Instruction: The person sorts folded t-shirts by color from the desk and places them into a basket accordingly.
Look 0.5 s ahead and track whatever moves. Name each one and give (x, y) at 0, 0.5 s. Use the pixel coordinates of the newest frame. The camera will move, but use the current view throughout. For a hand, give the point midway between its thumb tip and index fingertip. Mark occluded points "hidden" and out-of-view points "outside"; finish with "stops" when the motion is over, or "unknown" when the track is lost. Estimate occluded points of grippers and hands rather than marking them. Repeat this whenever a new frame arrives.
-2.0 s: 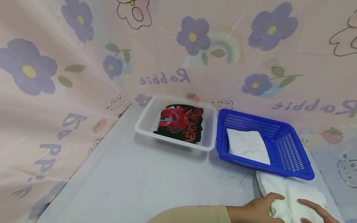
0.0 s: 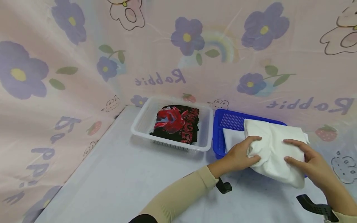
folded cream-white t-shirt: (276, 150) (257, 134)
left hand: (264, 148) (249, 134)
right hand: (287, 148) (267, 131)

